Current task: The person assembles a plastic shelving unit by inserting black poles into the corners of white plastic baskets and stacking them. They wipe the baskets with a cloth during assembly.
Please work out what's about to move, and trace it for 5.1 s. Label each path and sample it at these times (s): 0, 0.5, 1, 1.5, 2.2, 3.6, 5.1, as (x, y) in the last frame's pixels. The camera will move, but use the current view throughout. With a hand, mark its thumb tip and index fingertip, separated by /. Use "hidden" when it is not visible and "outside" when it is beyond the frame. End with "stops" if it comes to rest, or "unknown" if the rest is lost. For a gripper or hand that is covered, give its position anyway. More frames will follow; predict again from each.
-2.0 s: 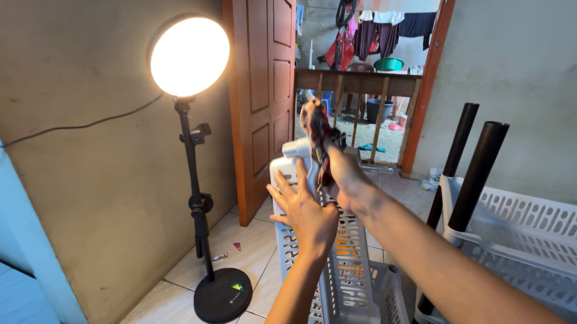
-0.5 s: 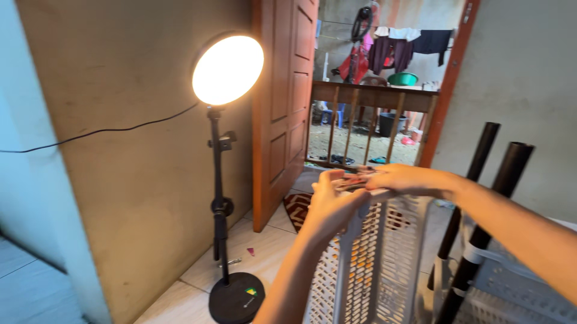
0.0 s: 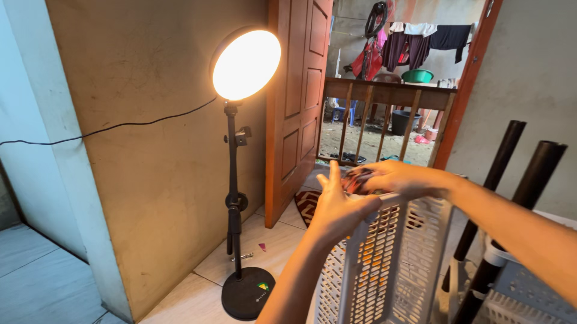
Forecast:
dark red patterned cloth: (357, 180) (336, 178) (375, 176) (401, 165) (450, 194) hidden hidden
white slotted plastic basket: (380, 263) (377, 256) (372, 263) (377, 272) (394, 257) (380, 173) outside
left hand: (372, 202)/(326, 160) (368, 207)/(351, 168) (376, 225)/(354, 207) (366, 214)/(369, 204) (385, 215)/(393, 206) (412, 80)/(418, 56) (548, 91)/(552, 98)
right hand: (369, 189)/(355, 182) (340, 184)/(326, 183) (383, 178)/(378, 166) (412, 183)/(414, 179) (453, 187)/(461, 178) (422, 278)/(416, 285) outside

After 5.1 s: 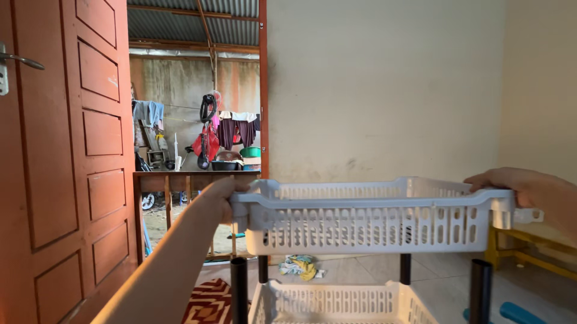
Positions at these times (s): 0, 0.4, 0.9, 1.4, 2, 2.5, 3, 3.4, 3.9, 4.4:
white slotted plastic basket: (365, 214) (374, 222) (367, 225) (366, 234) (352, 236) (344, 236) (367, 239) (365, 236) (365, 237) (351, 233)
white basket shelving unit with black legs: (338, 304) (338, 304) (338, 304) (338, 304) (338, 304) (338, 304) (338, 304) (338, 304) (368, 319) (353, 310)
left hand: (247, 184)/(253, 188) (253, 187)/(258, 196) (251, 207)/(254, 212) (254, 215)/(254, 221) (246, 218)/(243, 227) (272, 172)/(260, 180) (292, 184)/(267, 175) (294, 201)/(274, 196) (294, 204)/(277, 207) (283, 199)/(279, 211)
right hand: (472, 190)/(467, 186) (483, 204)/(483, 195) (477, 200)/(469, 190) (476, 209)/(466, 198) (471, 213)/(460, 197) (446, 166)/(456, 164) (447, 198)/(445, 204) (424, 190)/(431, 187) (389, 202)/(406, 221) (314, 223)/(321, 232)

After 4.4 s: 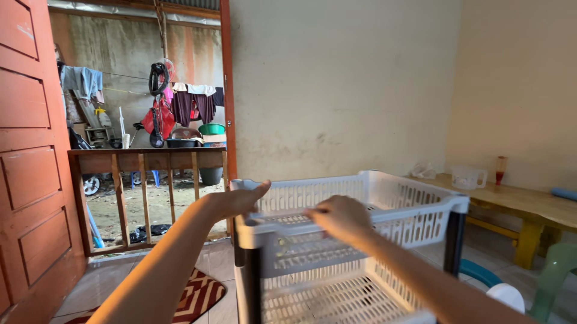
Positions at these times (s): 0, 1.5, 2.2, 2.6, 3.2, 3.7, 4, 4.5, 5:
white slotted plastic basket: (343, 221) (373, 215) (355, 214) (390, 227) (400, 221) (364, 235) (308, 229) stops
white basket shelving unit with black legs: (334, 293) (365, 298) (351, 297) (386, 305) (363, 308) outside outside stops
left hand: (269, 187)/(261, 199) (360, 225)/(355, 215) (330, 223)/(341, 195) (288, 195)/(285, 201) (273, 207)/(276, 205) (276, 216)/(276, 206) outside outside outside
right hand: (307, 213)/(313, 222) (394, 105)/(376, 126) (378, 221)/(392, 231) (413, 174)/(414, 182) (252, 190)/(275, 172) (235, 191)/(258, 192) (159, 279)/(169, 282) outside outside

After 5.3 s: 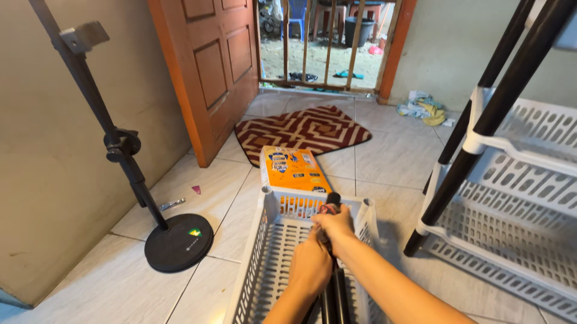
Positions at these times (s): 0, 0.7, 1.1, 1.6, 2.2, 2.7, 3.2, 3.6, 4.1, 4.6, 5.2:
dark red patterned cloth: (326, 216) (319, 214) (299, 237) (343, 253) (356, 244) (341, 251) (359, 241) (372, 207) (306, 219) (309, 246) (358, 274)
black plastic pole: (328, 243) (319, 238) (298, 227) (274, 224) (313, 268) (274, 291) hidden hidden hidden hidden hidden
black plastic pole: (302, 307) (302, 307) (302, 307) (302, 307) (302, 307) (302, 307) (343, 254) (350, 244) (310, 228) (291, 228) (298, 245)
left hand: (322, 244)/(319, 240) (309, 216)/(326, 238) (285, 181)/(288, 192) (265, 173)/(272, 193) (313, 275)/(316, 248) (294, 316)/(280, 314) (351, 272)/(337, 256) (357, 248)/(356, 247) (290, 169)/(303, 179) (263, 188)/(274, 201) (319, 193)/(311, 203)
right hand: (315, 217)/(328, 206) (315, 193)/(315, 201) (282, 228)/(282, 220) (323, 247)/(333, 247) (347, 205)/(356, 198) (337, 222)/(337, 226) (338, 215)/(342, 219) (369, 161)/(362, 176) (295, 226)/(292, 214) (303, 257)/(317, 242) (328, 240)/(337, 255)

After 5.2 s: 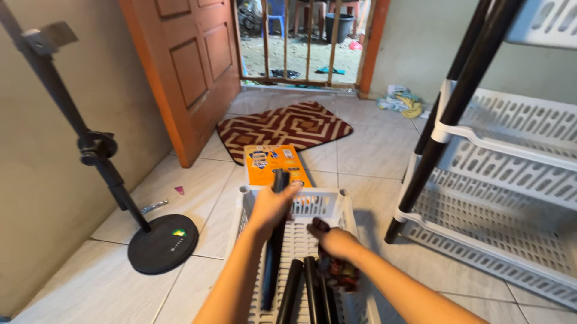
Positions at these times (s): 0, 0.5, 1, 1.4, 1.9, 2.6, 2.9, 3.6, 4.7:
dark red patterned cloth: (337, 265) (305, 284) (310, 194) (323, 190) (299, 190) (290, 280) (298, 296) (268, 219) (331, 208)
black plastic pole: hidden hidden (317, 234) (321, 237) (292, 212) (249, 232) (249, 276) (247, 297) hidden
black plastic pole: hidden hidden hidden hidden hidden hidden (307, 278) (280, 225) (284, 259)
left hand: (297, 188)/(290, 198) (284, 283)/(273, 251) (318, 207)/(329, 236) (318, 203)/(327, 235) (275, 182)/(272, 208) (218, 176)/(229, 200) (259, 233)/(237, 242) (257, 182)/(270, 195) (293, 263)/(283, 233)
right hand: (308, 234)/(318, 248) (306, 286)/(330, 259) (327, 177)/(317, 189) (342, 171)/(330, 181) (290, 198)/(283, 203) (301, 282)/(309, 273) (292, 303)/(324, 280) (270, 230)/(272, 214) (324, 175)/(330, 177)

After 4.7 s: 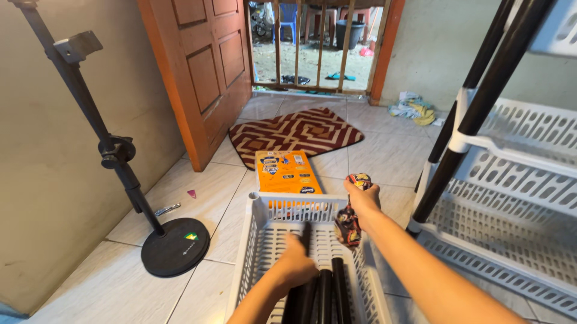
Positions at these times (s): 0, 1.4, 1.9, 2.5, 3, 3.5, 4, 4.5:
dark red patterned cloth: (350, 216) (318, 244) hidden hidden hidden hidden hidden hidden
white slotted plastic basket: (554, 27) (554, 27) (554, 27) (554, 27) (554, 27) outside outside outside
black plastic pole: hidden (404, 156) outside outside outside outside outside outside
left hand: (311, 270)/(299, 239) (377, 149)/(362, 139) outside outside outside outside outside outside
right hand: (342, 182)/(347, 184) (378, 125)/(373, 133) outside outside outside outside outside outside

